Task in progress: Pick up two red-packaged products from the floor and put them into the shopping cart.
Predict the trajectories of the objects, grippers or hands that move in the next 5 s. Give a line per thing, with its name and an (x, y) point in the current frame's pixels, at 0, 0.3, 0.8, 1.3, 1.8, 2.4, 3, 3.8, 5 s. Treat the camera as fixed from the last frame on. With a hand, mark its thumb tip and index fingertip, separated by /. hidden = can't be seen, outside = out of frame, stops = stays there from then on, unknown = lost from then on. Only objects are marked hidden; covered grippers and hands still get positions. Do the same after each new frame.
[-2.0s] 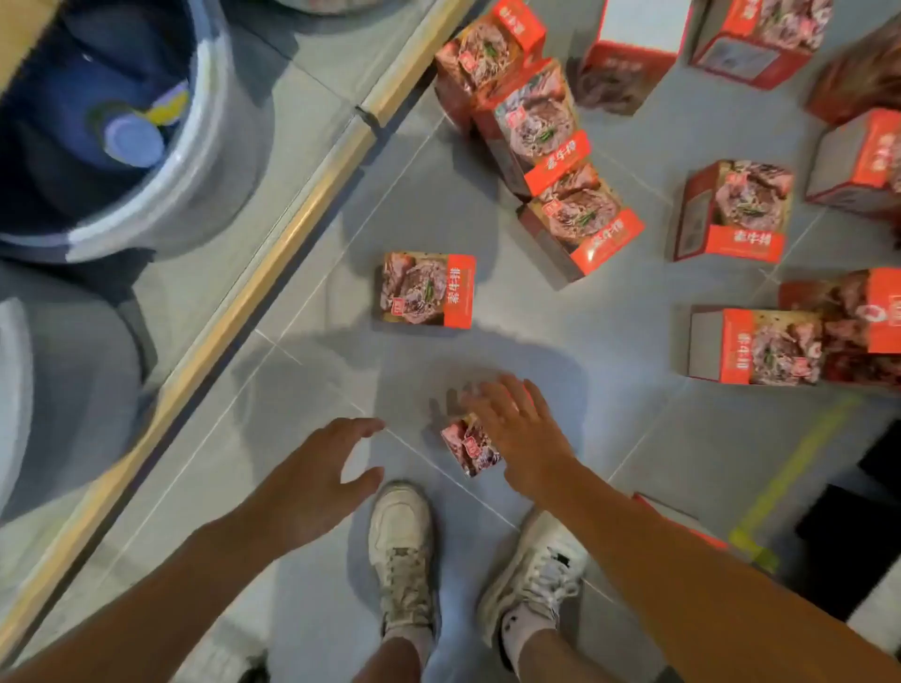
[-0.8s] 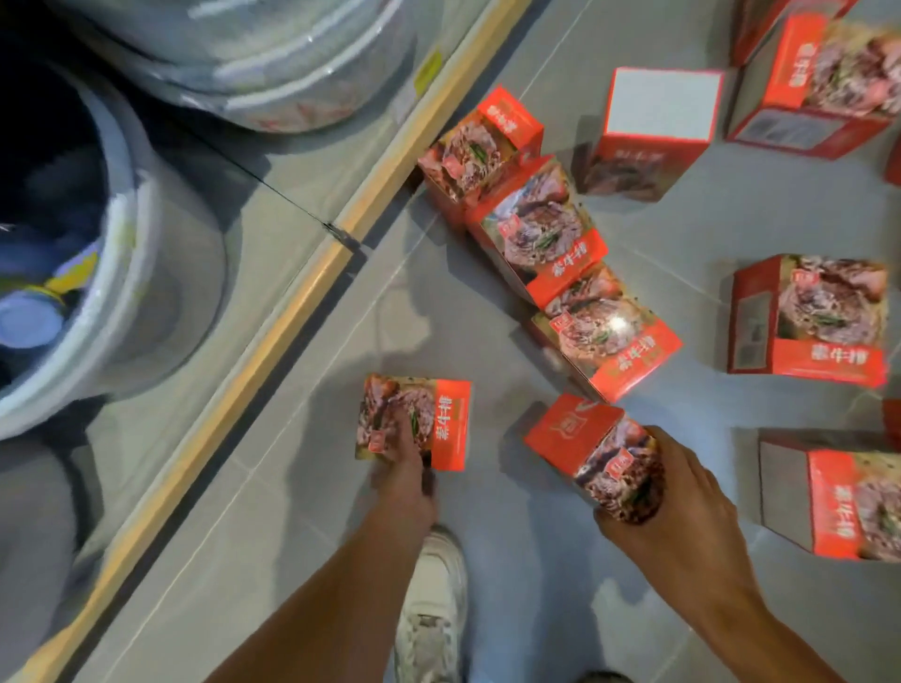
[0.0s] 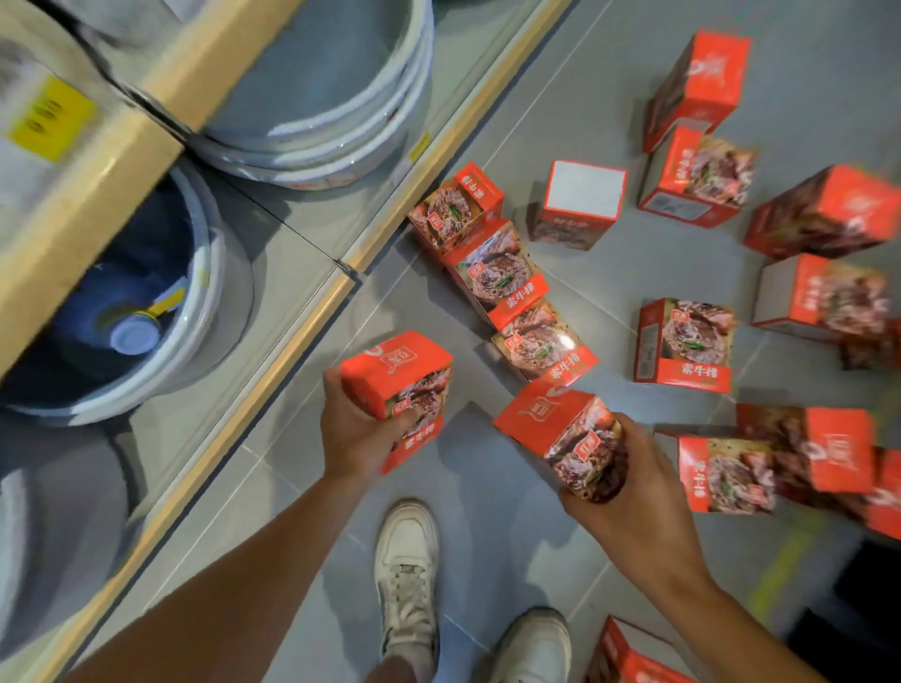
red food box: (567, 438) (680, 376) hidden hidden hidden hidden hidden outside outside
red food box: (398, 396) (308, 354) hidden hidden hidden hidden hidden hidden outside
left hand: (426, 415)/(366, 370) (359, 471)/(239, 317) unknown
right hand: (564, 497)/(592, 429) (682, 521)/(833, 367) unknown

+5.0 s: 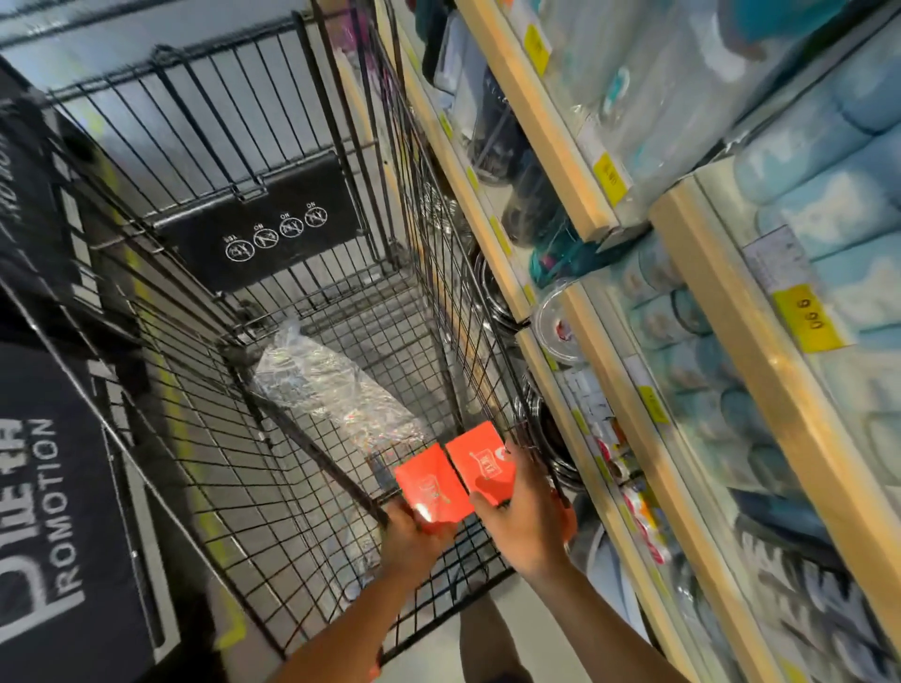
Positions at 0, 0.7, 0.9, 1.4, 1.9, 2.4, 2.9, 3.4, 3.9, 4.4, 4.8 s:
left hand: (459, 530)/(419, 510) (368, 492)/(375, 403) (399, 578)/(433, 415) unknown
right hand: (477, 496)/(512, 443) (482, 501)/(517, 433) (537, 569)/(594, 473) outside unknown

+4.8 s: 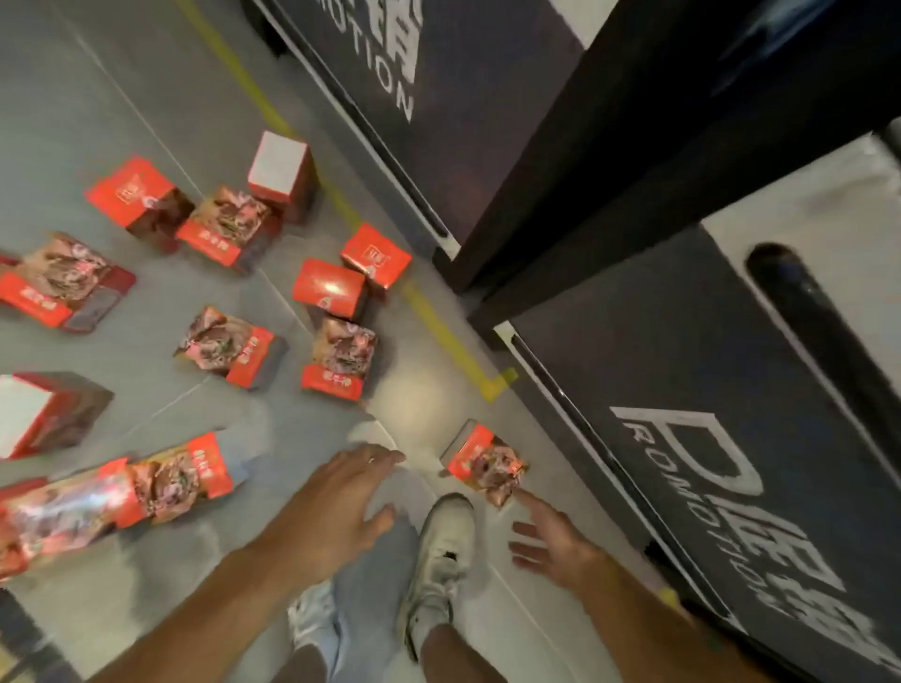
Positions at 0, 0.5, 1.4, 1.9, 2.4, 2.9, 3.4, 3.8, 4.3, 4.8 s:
red food box: (486, 463) (487, 457) (476, 420) (442, 393) (448, 389) (426, 320) hidden hidden hidden hidden
red food box: (341, 358) (341, 358) (341, 358) (345, 352) (356, 372) (282, 324) hidden hidden hidden hidden
left hand: (395, 505)/(407, 445) (370, 485)/(376, 451) (344, 465)/(342, 429) (354, 366)/(306, 335) (364, 366)/(339, 344) (291, 359)/(229, 281) unknown
right hand: (507, 492)/(513, 513) (498, 447)/(480, 468) (460, 421)/(506, 412) (423, 415)/(469, 377) (431, 413)/(471, 371) (392, 368)/(469, 288) unknown

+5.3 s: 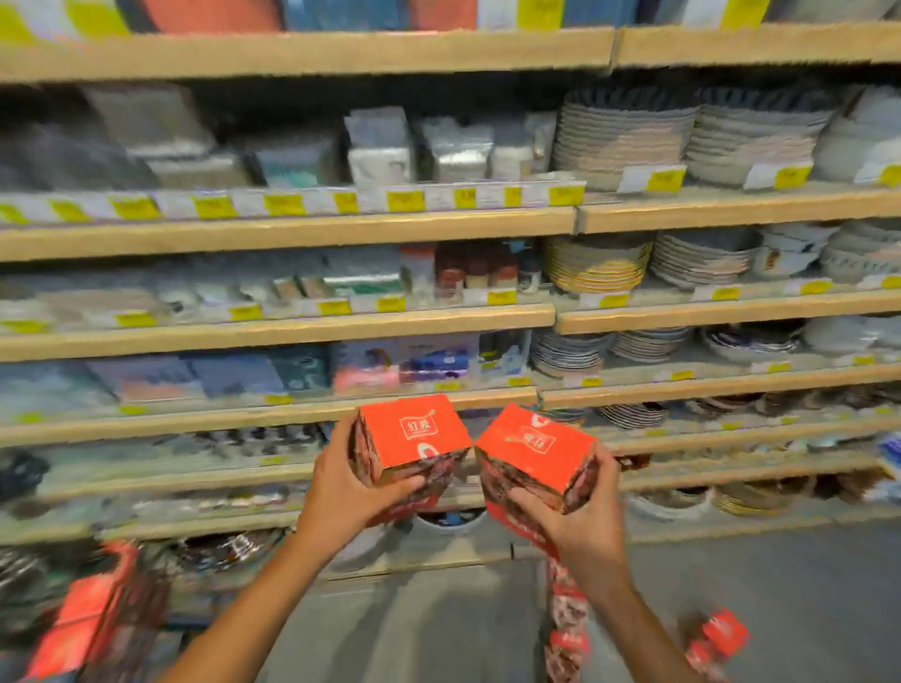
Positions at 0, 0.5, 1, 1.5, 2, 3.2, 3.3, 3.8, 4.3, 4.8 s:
red food box: (535, 468) (285, 488) (94, 545) (22, 551) outside (86, 618) (84, 618) (87, 616) (88, 605) (88, 605)
red food box: (410, 451) (91, 550) outside outside outside outside outside (48, 669) (55, 652) (55, 652)
left hand: (424, 483)/(381, 411) (91, 586)/(21, 535) outside outside outside outside outside (23, 648)/(18, 670) outside outside
right hand: (521, 504)/(567, 444) (198, 527)/(264, 454) outside/(22, 509) outside outside (11, 626)/(28, 587) (10, 622)/(28, 584) (10, 624)/(37, 595) outside outside

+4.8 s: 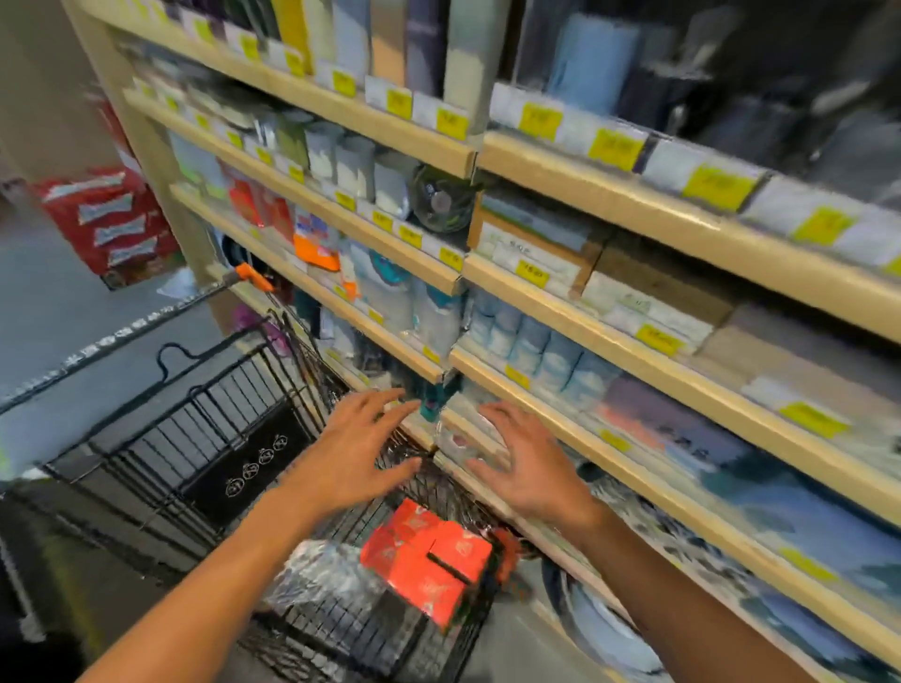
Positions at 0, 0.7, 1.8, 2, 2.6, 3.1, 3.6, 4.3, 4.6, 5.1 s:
left hand: (422, 462)/(416, 402) outside/(794, 581) unknown
right hand: (466, 454)/(478, 403) outside/(881, 652) unknown

